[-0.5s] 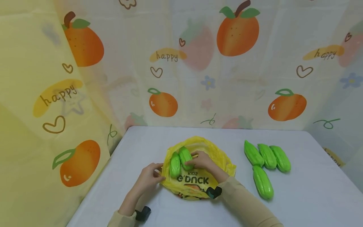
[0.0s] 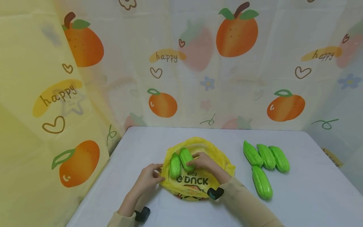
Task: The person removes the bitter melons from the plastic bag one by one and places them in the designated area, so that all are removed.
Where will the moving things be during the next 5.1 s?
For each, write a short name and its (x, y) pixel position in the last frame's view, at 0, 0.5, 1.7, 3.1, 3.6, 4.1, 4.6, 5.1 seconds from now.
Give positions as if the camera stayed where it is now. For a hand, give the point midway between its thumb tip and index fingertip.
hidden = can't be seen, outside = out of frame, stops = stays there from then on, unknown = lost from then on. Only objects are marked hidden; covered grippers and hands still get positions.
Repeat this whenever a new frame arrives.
green bitter melon: (187, 160) (189, 160) (193, 159) (209, 154) (217, 153) (227, 152) (237, 153) (247, 156)
right hand: (186, 161) (189, 161) (194, 162) (211, 157) (219, 155) (229, 155) (239, 157) (250, 160)

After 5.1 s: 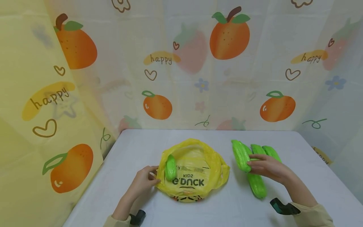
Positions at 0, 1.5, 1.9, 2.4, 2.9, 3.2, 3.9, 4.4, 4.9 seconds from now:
green bitter melon: (242, 156) (270, 170) (272, 176) (274, 183) (273, 185) (272, 184) stops
right hand: (244, 159) (274, 175) (275, 180) (276, 187) (276, 189) (276, 188) (275, 187) (276, 187) (280, 179)

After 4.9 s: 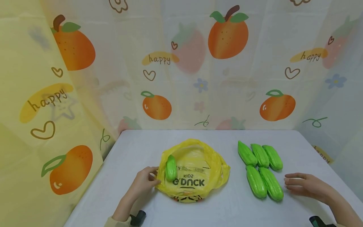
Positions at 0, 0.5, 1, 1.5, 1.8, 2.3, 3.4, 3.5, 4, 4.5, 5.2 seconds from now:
right hand: (281, 179) (277, 165) (261, 157) (244, 149) (235, 148) (219, 148) (187, 153) (185, 154) (175, 159) (170, 165) (166, 171)

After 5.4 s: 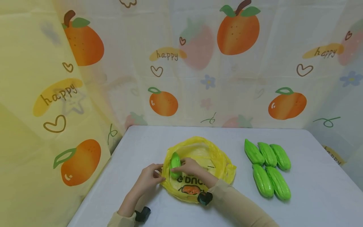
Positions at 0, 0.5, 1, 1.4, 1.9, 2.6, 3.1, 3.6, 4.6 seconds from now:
green bitter melon: (175, 165) (176, 166) (177, 165) (178, 166) (181, 164) (187, 161) (194, 158) (201, 156) (220, 153)
right hand: (172, 168) (174, 165) (175, 166) (177, 167) (181, 165) (186, 161) (193, 159) (201, 155) (222, 154)

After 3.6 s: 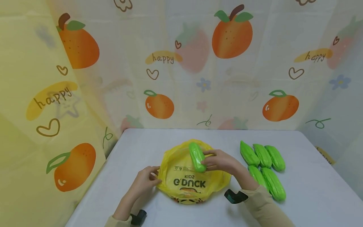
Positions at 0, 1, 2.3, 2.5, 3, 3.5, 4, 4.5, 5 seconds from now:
green bitter melon: (197, 158) (216, 155) (247, 156) (250, 157) (262, 158) (274, 162) (283, 171) (288, 178) hidden
right hand: (198, 157) (218, 155) (248, 158) (252, 158) (264, 160) (276, 164) (285, 171) (290, 179) unknown

